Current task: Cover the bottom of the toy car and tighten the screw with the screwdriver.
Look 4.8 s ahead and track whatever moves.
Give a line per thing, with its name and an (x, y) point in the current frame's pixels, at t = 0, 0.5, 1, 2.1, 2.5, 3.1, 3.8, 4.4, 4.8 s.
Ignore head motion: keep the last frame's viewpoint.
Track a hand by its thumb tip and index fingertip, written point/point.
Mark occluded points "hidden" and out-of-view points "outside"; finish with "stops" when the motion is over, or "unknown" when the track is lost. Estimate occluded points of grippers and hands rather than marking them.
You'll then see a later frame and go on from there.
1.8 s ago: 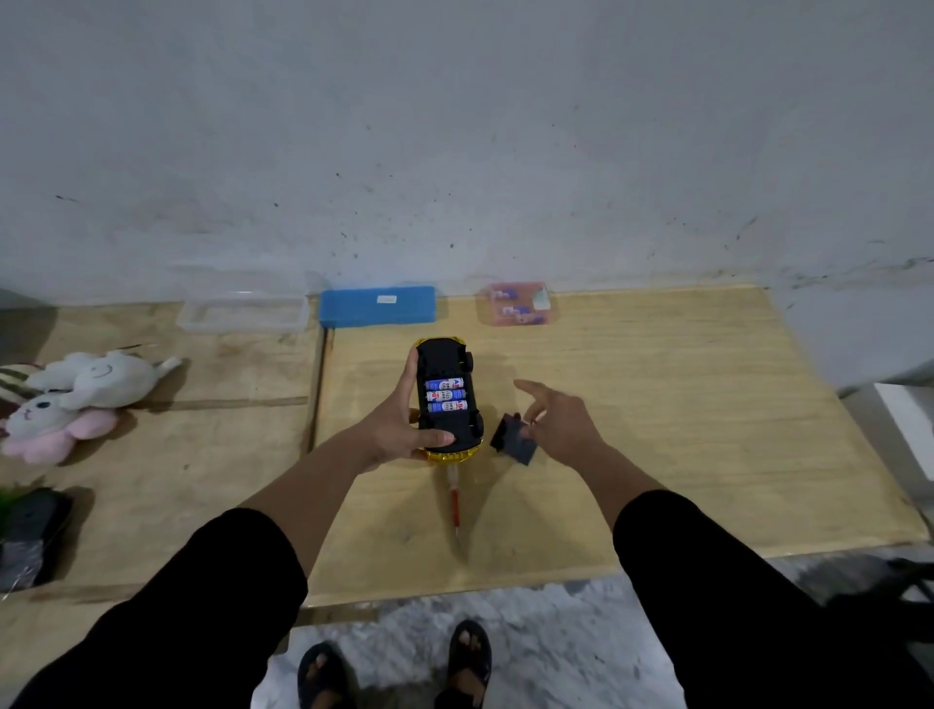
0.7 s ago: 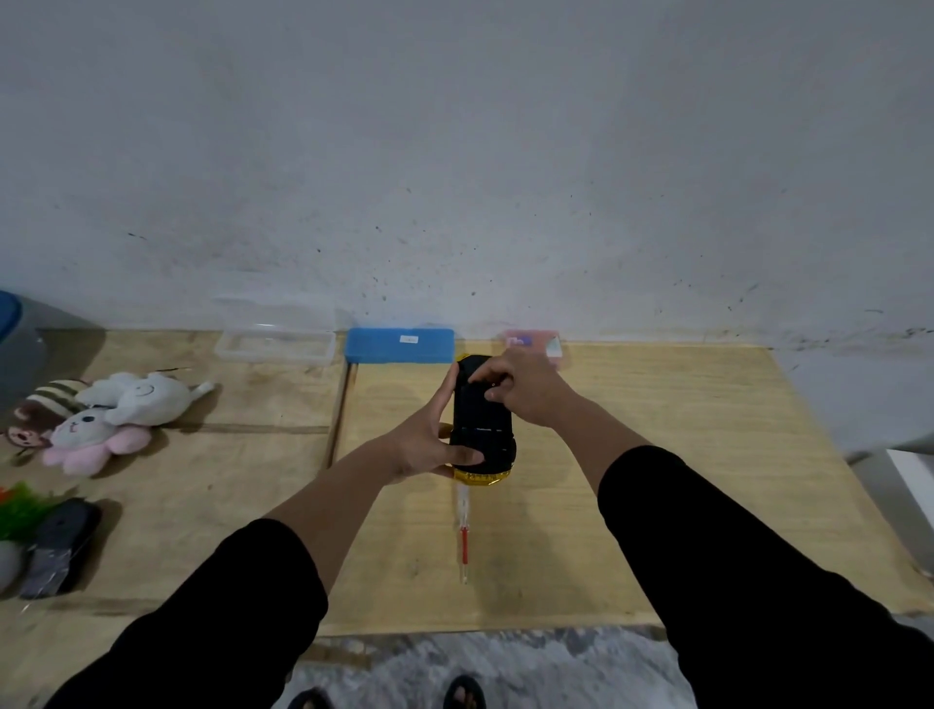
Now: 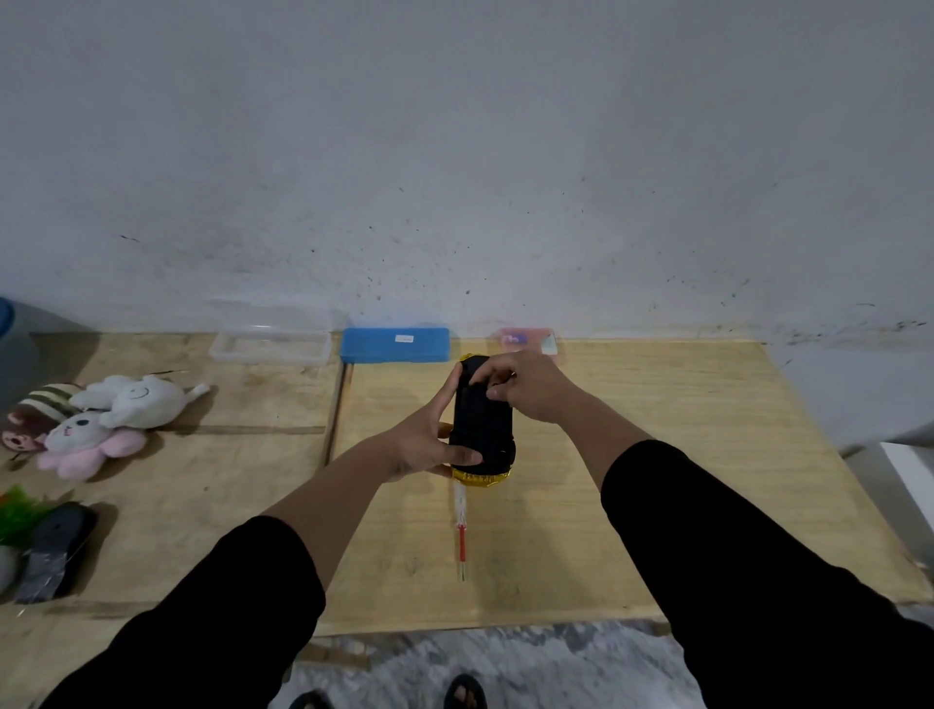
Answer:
gold toy car: (483, 420) (482, 404) (475, 393) (434, 408) (404, 415) (344, 458) (345, 484) (362, 464) (372, 447)
black battery cover: (483, 411) (482, 397) (476, 388) (436, 404) (404, 411) (349, 452) (345, 481) (363, 459) (373, 442)
red and clear screwdriver: (461, 528) (461, 528) (461, 528) (461, 528) (461, 528) (461, 528) (456, 490) (454, 399) (426, 373)
left hand: (485, 462)/(463, 366) (486, 443)/(454, 354) (481, 432)/(445, 341) (425, 391)/(395, 345) (399, 414)/(360, 353) (350, 465)/(314, 376) (343, 495)/(321, 424) (363, 471)/(333, 398) (371, 456)/(342, 379)
right hand: (492, 392)/(474, 384) (487, 372)/(470, 364) (474, 371)/(471, 352) (441, 373)/(433, 337) (390, 395)/(403, 342) (340, 420)/(383, 358) (434, 494)/(450, 459) (458, 391)/(488, 344) (436, 369)/(460, 322)

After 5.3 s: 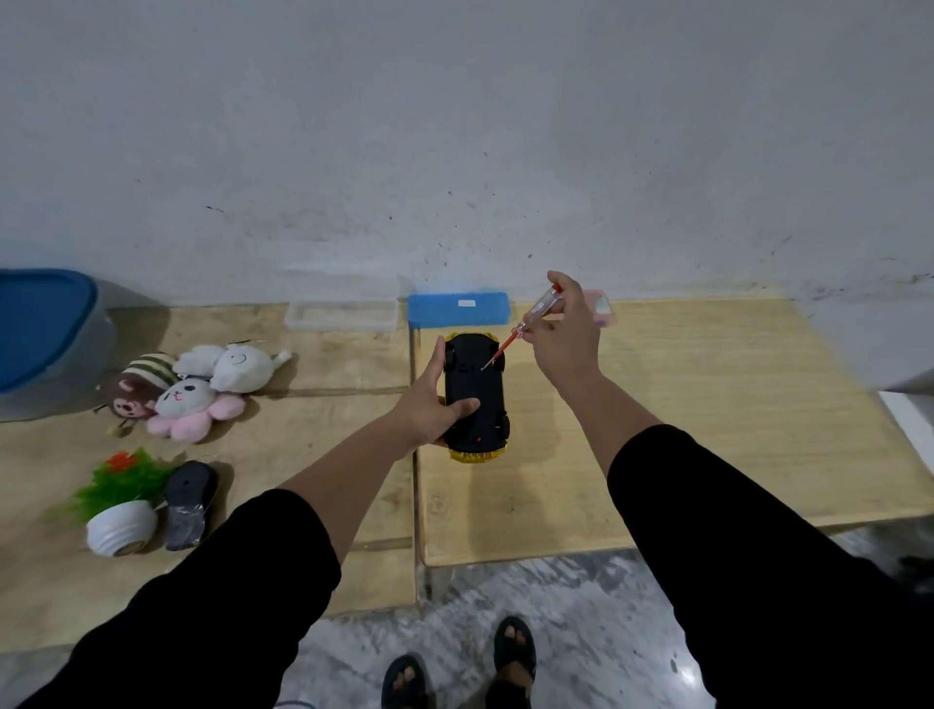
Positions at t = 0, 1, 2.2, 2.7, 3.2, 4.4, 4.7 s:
gold toy car: (476, 396) (472, 391) (465, 382) (458, 366) (453, 362) (442, 374) (443, 380)
black battery cover: (476, 392) (472, 386) (465, 374) (458, 359) (453, 356) (442, 367) (443, 373)
red and clear screwdriver: (522, 325) (488, 309) (465, 297) (462, 278) (455, 271) (451, 280) (451, 291)
left hand: (478, 403)/(438, 337) (477, 394)/(435, 330) (470, 380)/(433, 318) (461, 367)/(424, 308) (459, 362)/(425, 302) (449, 377)/(416, 310) (446, 384)/(413, 316)
right hand: (530, 320)/(546, 276) (502, 280)/(484, 257) (447, 274)/(461, 269) (443, 249)/(460, 244) (446, 244)/(442, 218) (449, 254)/(450, 210) (437, 272)/(459, 257)

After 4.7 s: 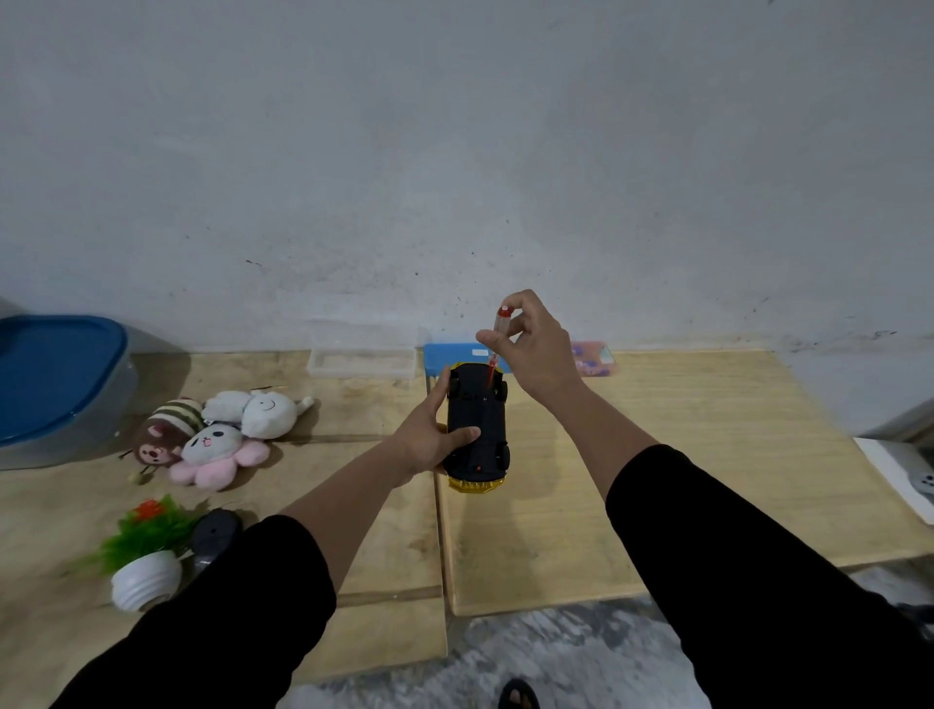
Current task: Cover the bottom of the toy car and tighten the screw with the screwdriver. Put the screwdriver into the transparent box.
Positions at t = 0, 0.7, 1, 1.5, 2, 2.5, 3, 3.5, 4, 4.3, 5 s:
gold toy car: (477, 427) (480, 432) (475, 421) (505, 397) (554, 384) (540, 404) (497, 469) (472, 491) (460, 499) stops
black battery cover: (477, 420) (482, 425) (476, 414) (504, 392) hidden hidden hidden hidden hidden hidden hidden
red and clear screwdriver: (498, 345) (503, 350) (499, 335) (528, 364) (573, 350) (588, 401) (523, 448) (491, 470) (483, 428) (418, 367) (367, 356)
left hand: (482, 430)/(447, 366) (485, 435)/(455, 369) (480, 426)/(449, 358) (511, 402)/(476, 334) (559, 400)/(525, 329) (564, 411)/(517, 364) (521, 490)/(468, 434) (496, 511)/(442, 471) (482, 478)/(409, 429) (411, 412)/(348, 349) (328, 379)/(323, 314)
right hand: (481, 327)/(501, 315) (479, 320)/(481, 326) (472, 327)/(479, 288) (488, 367)/(498, 320) (531, 350)/(554, 295) (536, 368)/(537, 320) (501, 455)/(489, 413) (479, 485)/(467, 442) (462, 447)/(456, 398) (432, 372)/(412, 346) (358, 371)/(344, 352)

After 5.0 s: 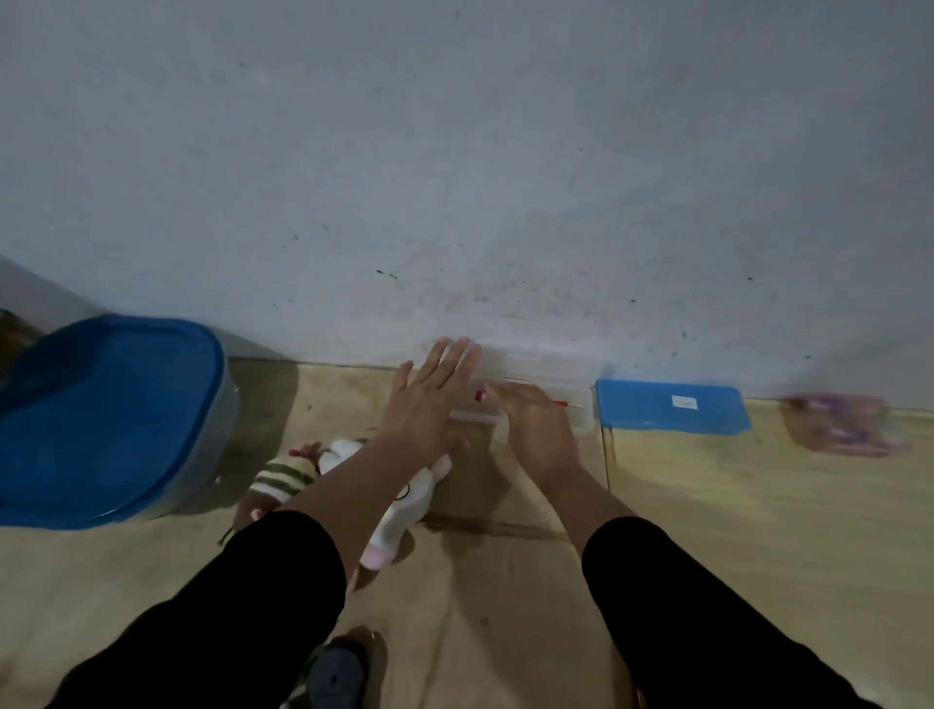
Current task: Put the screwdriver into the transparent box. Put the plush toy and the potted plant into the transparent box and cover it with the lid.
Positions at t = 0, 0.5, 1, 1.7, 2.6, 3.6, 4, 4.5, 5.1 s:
red and clear screwdriver: (522, 399) (510, 415) hidden hidden hidden hidden hidden hidden hidden
large blue lid: (99, 418) (99, 418) (99, 418) (99, 418) (99, 418) (77, 412) outside outside outside
left hand: (470, 431)/(471, 340) (468, 419)/(472, 342) (482, 438)/(474, 401) (460, 416)/(466, 368) (63, 562)/(44, 462) (67, 528)/(60, 419) outside outside outside
right hand: (509, 419)/(490, 388) (528, 438)/(503, 385) (524, 449)/(534, 406) (520, 407)/(528, 357) (117, 533)/(101, 459) (115, 505)/(114, 481) (54, 572)/(50, 531) outside outside

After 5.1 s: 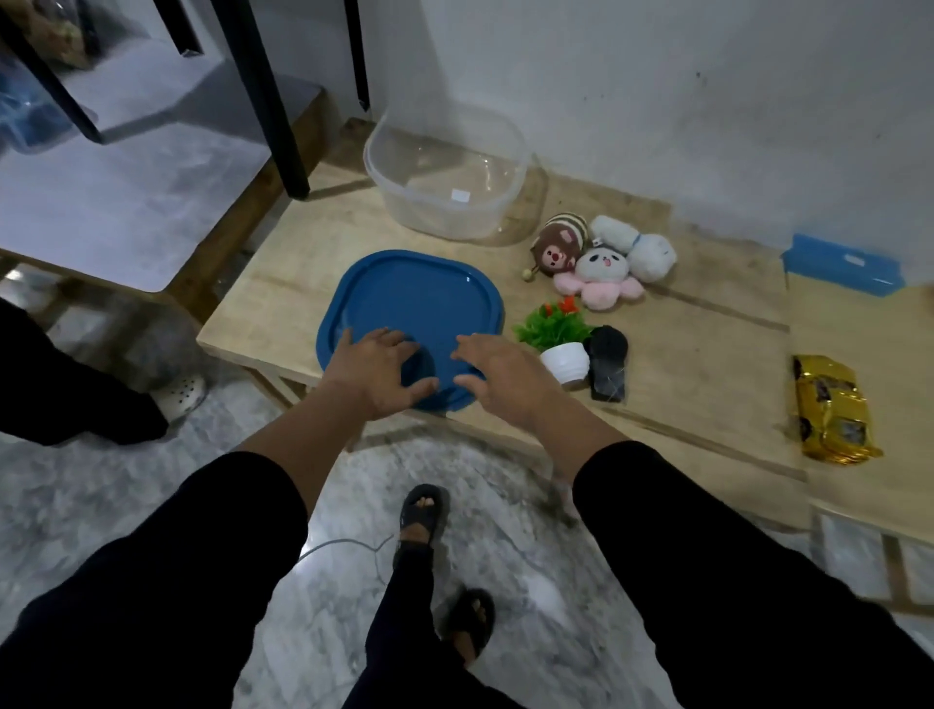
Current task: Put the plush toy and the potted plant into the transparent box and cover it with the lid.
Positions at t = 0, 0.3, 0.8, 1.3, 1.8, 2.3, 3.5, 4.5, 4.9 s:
brown striped bee plush: (559, 243) (559, 243) (563, 243) (559, 253) (567, 182) (434, 110) (430, 149) (418, 146) (418, 146)
white and pink plush toys: (616, 263) (616, 263) (610, 267) (600, 275) (616, 217) (487, 141) (462, 179) (472, 162) (472, 162)
left hand: (437, 374)/(417, 333) (501, 289)/(498, 255) (571, 270)/(584, 208) (559, 266)/(573, 220) (564, 201)/(589, 129) (429, 135)/(444, 62) (435, 148)/(436, 86) (575, 370)/(578, 295) (560, 366)/(565, 312)
right hand: (459, 371)/(455, 346) (564, 302)/(564, 255) (570, 287)/(607, 216) (579, 284)/(592, 245) (613, 232)/(621, 189) (485, 159)/(478, 117) (470, 147)/(465, 106) (586, 381)/(605, 328) (616, 385)/(609, 330)

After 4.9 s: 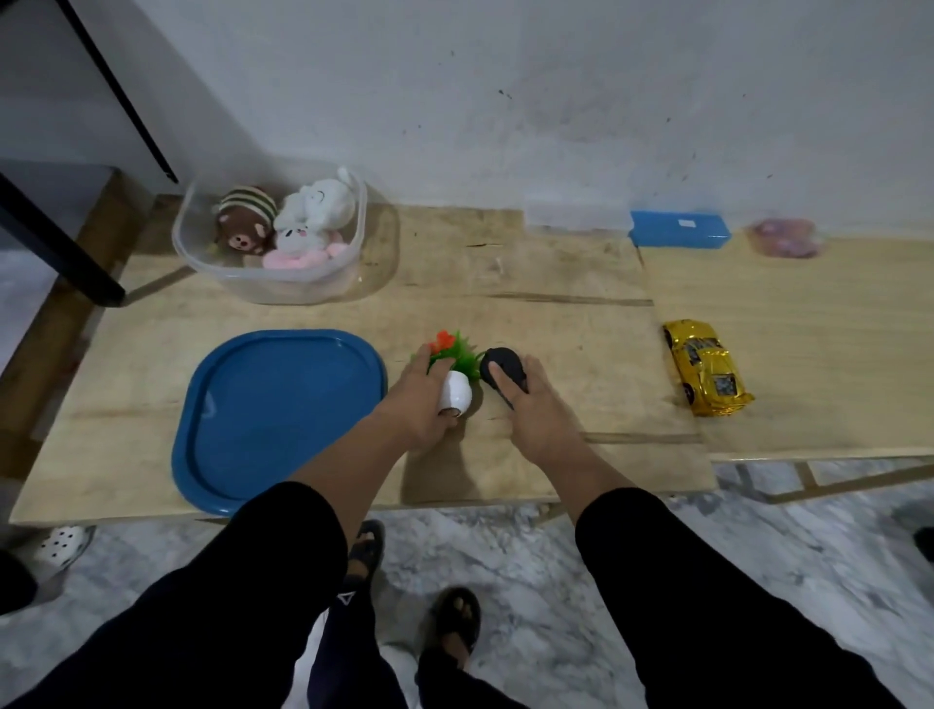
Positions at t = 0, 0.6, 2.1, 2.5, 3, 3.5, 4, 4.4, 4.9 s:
large blue lid: (279, 418) (279, 418) (279, 418) (279, 418) (279, 418) (297, 427) (274, 416) (252, 312) (269, 226)
small plant in white pot: (454, 374) (332, 221) (245, 244) (237, 234) (231, 250) (231, 250) (231, 250) hidden hidden
black round-ended gadget: (504, 374) (426, 235) (290, 256) (281, 253) (300, 256) (300, 256) (300, 256) hidden hidden
left hand: (457, 409)/(447, 350) (332, 272)/(314, 195) (240, 241)/(246, 212) (241, 241)/(248, 202) (236, 372)/(215, 329) (276, 477)/(228, 408) (245, 488)/(193, 399) (217, 387)/(156, 286) (232, 277)/(200, 197)
right hand: (517, 408)/(495, 356) (459, 280)/(425, 212) (297, 264)/(287, 224) (280, 236)/(281, 204) (306, 390)/(319, 324) (325, 526)/(325, 432) (317, 512)/(317, 407) (292, 420)/(298, 311) (287, 309)/(302, 223)

